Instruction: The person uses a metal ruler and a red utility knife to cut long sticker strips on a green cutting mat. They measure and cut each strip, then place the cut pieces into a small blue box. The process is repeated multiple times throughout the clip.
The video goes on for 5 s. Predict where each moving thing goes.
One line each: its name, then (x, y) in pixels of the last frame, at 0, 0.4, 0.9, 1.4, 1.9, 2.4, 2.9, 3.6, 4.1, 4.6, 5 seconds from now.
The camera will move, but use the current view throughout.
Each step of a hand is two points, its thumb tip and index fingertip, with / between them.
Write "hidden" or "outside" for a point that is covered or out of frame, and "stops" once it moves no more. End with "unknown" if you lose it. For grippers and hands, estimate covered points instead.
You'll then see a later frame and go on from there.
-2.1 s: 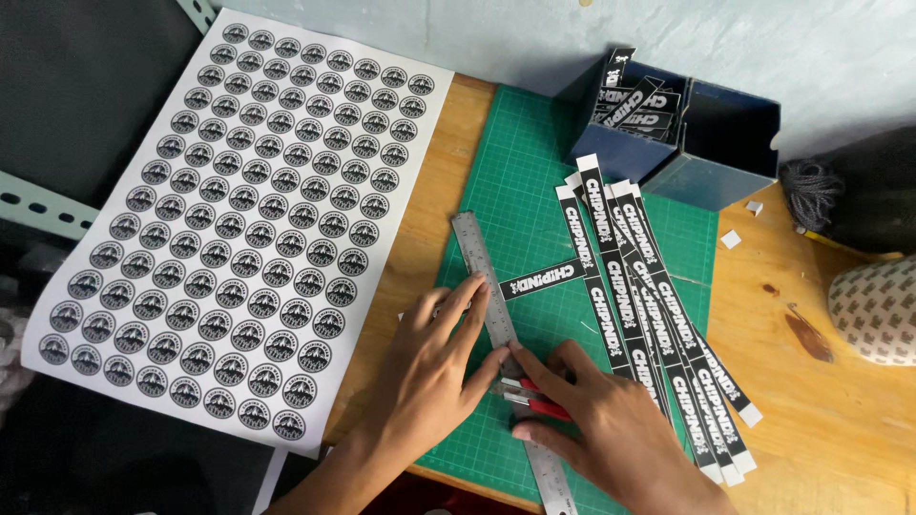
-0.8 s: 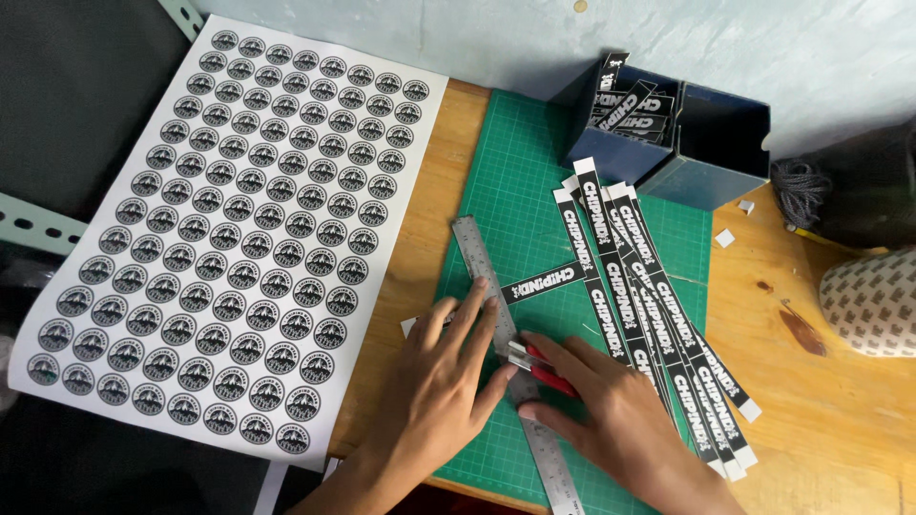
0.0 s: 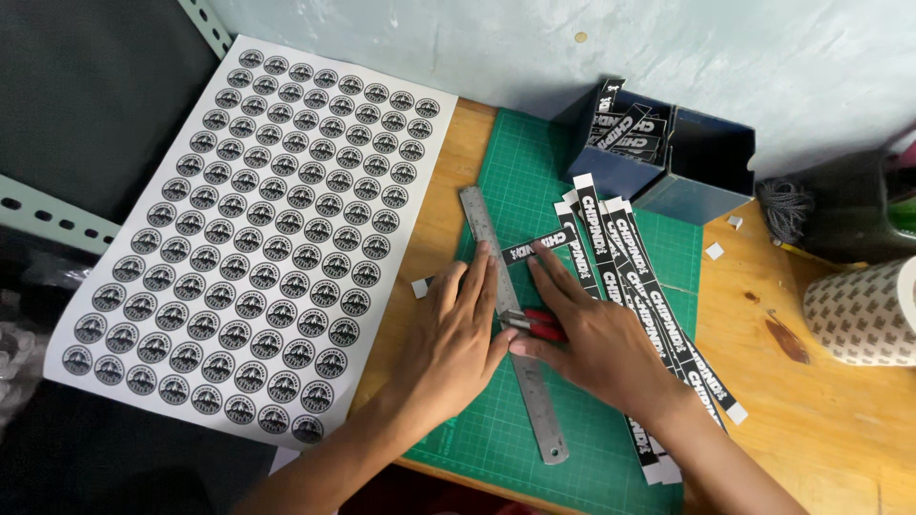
red utility knife: (544, 325) (547, 351) (552, 358) (548, 357) (546, 357) (545, 361) (579, 328) (532, 288) (522, 289) (561, 337) (574, 356)
left hand: (516, 330)/(495, 261) (506, 355)/(493, 261) (526, 322)/(492, 256) (524, 329)/(494, 259) (517, 336)/(495, 259) (516, 341)/(495, 260) (530, 327)/(498, 260) (528, 327)/(501, 266) (521, 330)/(505, 268) (530, 327)/(506, 272) (531, 329)/(504, 276)
right hand: (513, 346)/(532, 260) (512, 368)/(512, 286) (529, 366)/(512, 295) (522, 366)/(511, 292) (521, 365)/(511, 291) (525, 368)/(512, 293) (547, 347)/(549, 278) (533, 302)/(526, 248) (520, 301)/(521, 249) (559, 348)/(554, 301) (569, 256)/(567, 214)

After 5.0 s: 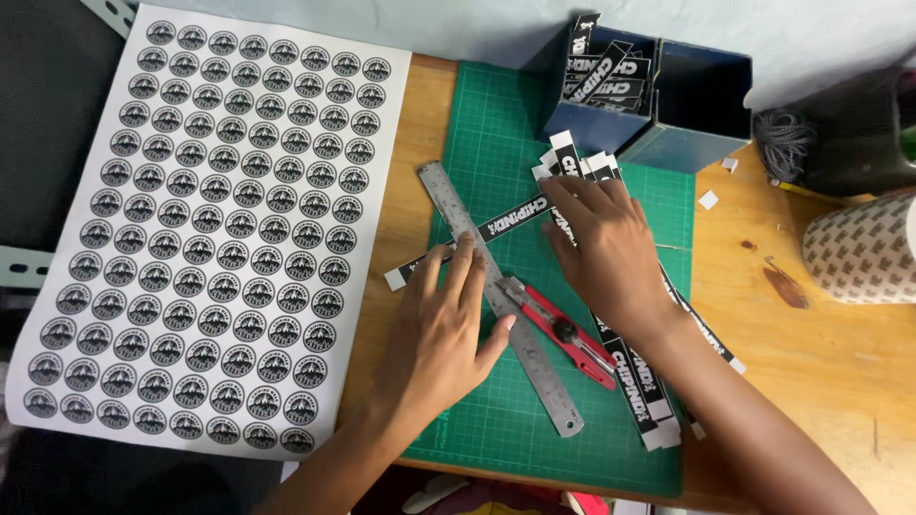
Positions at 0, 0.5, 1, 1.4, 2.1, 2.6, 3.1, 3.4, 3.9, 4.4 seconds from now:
metal ruler: (499, 298) (498, 297) (512, 312) (504, 306) (502, 304) (506, 302) (507, 300) (521, 286) (531, 267) (570, 249)
red utility knife: (561, 332) (561, 332) (561, 332) (561, 332) (556, 290) (536, 332) (535, 338) (533, 315) (521, 302) (599, 283)
short black sticker strip with white end: (437, 257) (430, 259) (433, 266) (429, 264) (422, 263) (458, 253) (464, 247) (474, 253) (478, 247) (468, 257)
small black CHIPINDO sticker: (515, 217) (522, 211) (673, 46) (617, 76) (615, 85) stops
left hand: (514, 315)/(481, 261) (509, 322)/(479, 263) (521, 317)/(490, 255) (515, 315)/(482, 256) (513, 313)/(486, 249) (434, 285)/(451, 248) (437, 279)/(446, 240) (461, 288)/(464, 264) (453, 304)/(479, 265) (469, 278)/(472, 266)
right hand: (549, 229)/(543, 183) (561, 191)/(559, 147) (723, 39)/(726, 32) (633, 72)/(651, 23) (550, 307)/(560, 287) (516, 344)/(518, 288) (525, 349)/(518, 290) (537, 335)/(542, 271) (536, 289)/(543, 266) (585, 298)/(585, 248)

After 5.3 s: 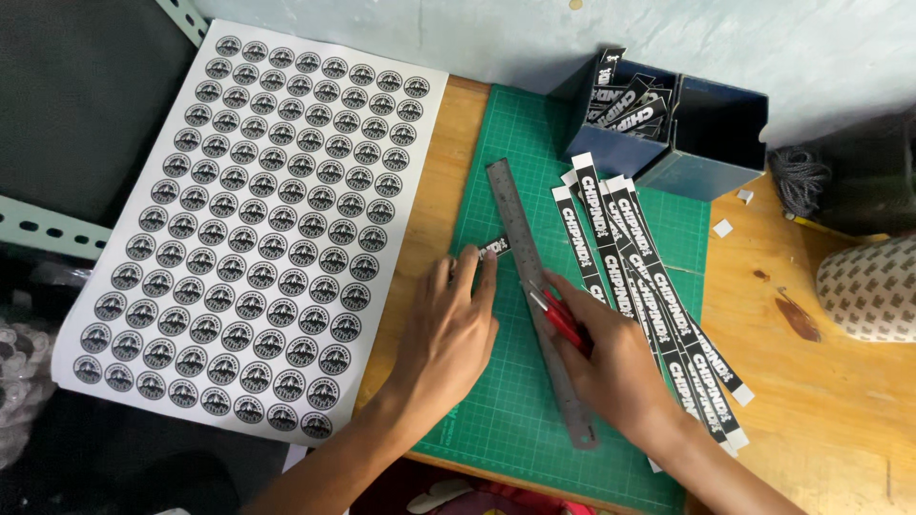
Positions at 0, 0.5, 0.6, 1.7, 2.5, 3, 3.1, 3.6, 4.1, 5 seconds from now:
red utility knife: (564, 322) (539, 341) (540, 344) (551, 353) (551, 353) (555, 354) (578, 346) (554, 267) (552, 268) (536, 268)
left hand: (491, 306)/(491, 253) (482, 304)/(492, 255) (467, 299)/(491, 254) (506, 303)/(507, 250) (508, 304)/(514, 252) (515, 305)/(512, 253) (513, 307)/(511, 255) (523, 315)/(518, 266) (546, 327)/(520, 259) (546, 328)/(519, 257)
right hand: (554, 334)/(547, 274) (526, 364)/(536, 287) (539, 366)/(537, 291) (550, 368)/(539, 291) (550, 367)/(537, 290) (551, 368)/(537, 290) (559, 361)/(555, 294) (559, 286)/(546, 225) (560, 290)/(542, 229) (535, 289)/(532, 233)

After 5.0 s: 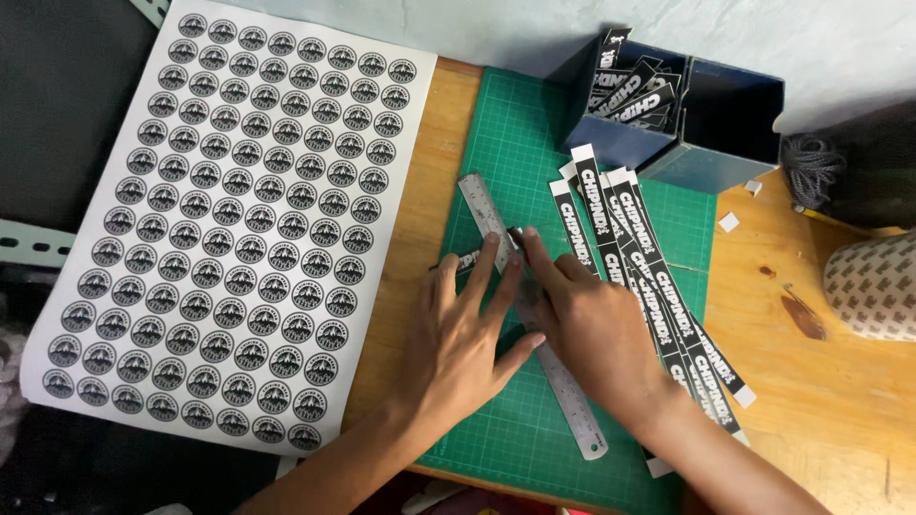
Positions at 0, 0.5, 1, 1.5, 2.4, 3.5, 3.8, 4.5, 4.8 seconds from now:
metal ruler: (531, 315) (534, 317) (529, 319) (528, 319) (531, 320) (539, 319) (551, 323) (561, 325) (550, 325)
red utility knife: (532, 265) (580, 313) (560, 329) (567, 340) (567, 340) (567, 340) (567, 340) (567, 340) (555, 320)
short black sticker strip with white end: (469, 259) (471, 259) (461, 264) (465, 262) (467, 264) (480, 258) (493, 259) stops
small white paper square: hidden (519, 237) (519, 237) (518, 237) (521, 238) (612, 236) (674, 231) (736, 234) (736, 234)
left hand: (543, 334)/(515, 260) (544, 331)/(504, 264) (540, 335)/(502, 267) (541, 335)/(501, 266) (543, 336)/(504, 265) (548, 337)/(509, 268) (552, 341)/(515, 269) (555, 338)/(522, 266) (473, 284)/(485, 238)
right hand: (532, 290)/(529, 232) (578, 330)/(571, 271) (553, 282)/(549, 251) (525, 242)/(519, 193) (533, 257)/(525, 187) (612, 246)/(617, 212) (683, 235)/(687, 224) (585, 299)/(600, 284) (535, 335)/(546, 288)

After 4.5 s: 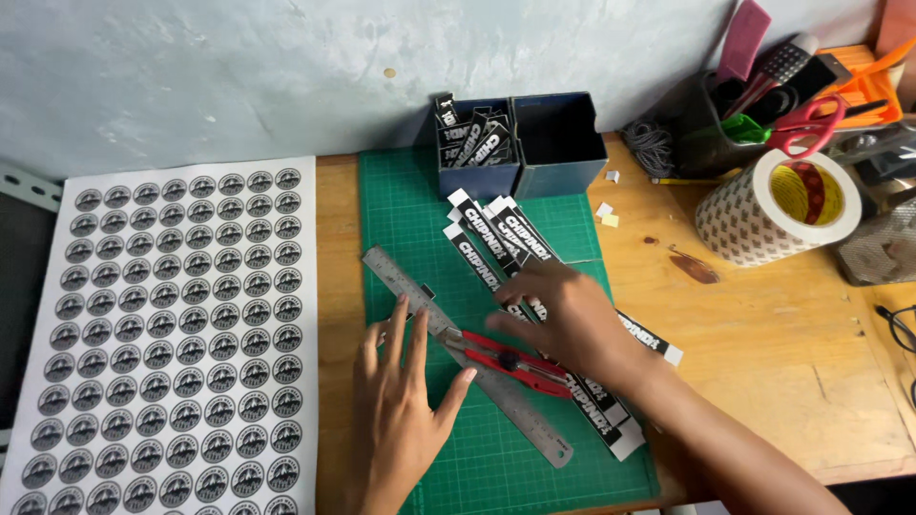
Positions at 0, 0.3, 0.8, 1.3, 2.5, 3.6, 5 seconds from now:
metal ruler: (467, 355) (464, 357) (480, 327) (484, 324) (480, 326) (480, 326) (487, 318)
red utility knife: (511, 362) (486, 348) (495, 322) (494, 339) (431, 409) (431, 409) (472, 332)
short black sticker strip with white end: (398, 318) (397, 317) (410, 299) (415, 308) (464, 160) stops
long black CHIPINDO sticker strip: (535, 312) (535, 312) (535, 312) (535, 312) (535, 312) (437, 352) (398, 382)
left hand: (472, 368)/(423, 314) (381, 345)/(374, 303) (393, 342)/(384, 316) (392, 343)/(383, 338) (431, 360)/(425, 347) (374, 352)/(395, 323) (373, 401)/(409, 344)
right hand: (487, 323)/(498, 305) (461, 370)/(455, 325) (480, 333)/(468, 297) (462, 325)/(453, 292) (516, 162)/(504, 165) (443, 343)/(442, 341) (486, 330)/(515, 312)

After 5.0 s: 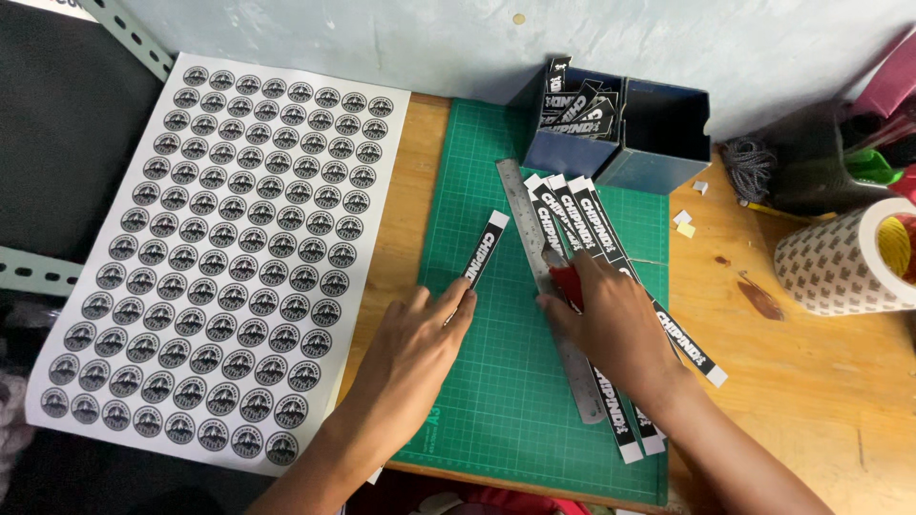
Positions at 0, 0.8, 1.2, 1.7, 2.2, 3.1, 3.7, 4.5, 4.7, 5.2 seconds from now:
metal ruler: (550, 290) (551, 292) (555, 290) (564, 282) (524, 303) (516, 315) stops
red utility knife: (567, 282) (554, 283) (547, 282) (571, 268) (556, 290) (532, 291) (545, 270) (547, 291) stops
long black CHIPINDO sticker strip: (447, 326) (440, 339) (451, 342) (412, 311) (400, 305) (384, 302) (383, 296) (384, 303) stops
left hand: (420, 337)/(468, 293) (400, 341)/(466, 295) (469, 346)/(465, 293) (406, 333)/(465, 298) (471, 326)/(472, 280) (486, 313)/(479, 276) (505, 318)/(486, 267) stops
right hand: (543, 302)/(577, 292) (552, 298)/(572, 297) (550, 301)/(565, 275) (577, 285)/(584, 271) (533, 313)/(528, 264) (528, 315)/(521, 278) (549, 303)/(533, 257) (549, 314)/(529, 263) stops

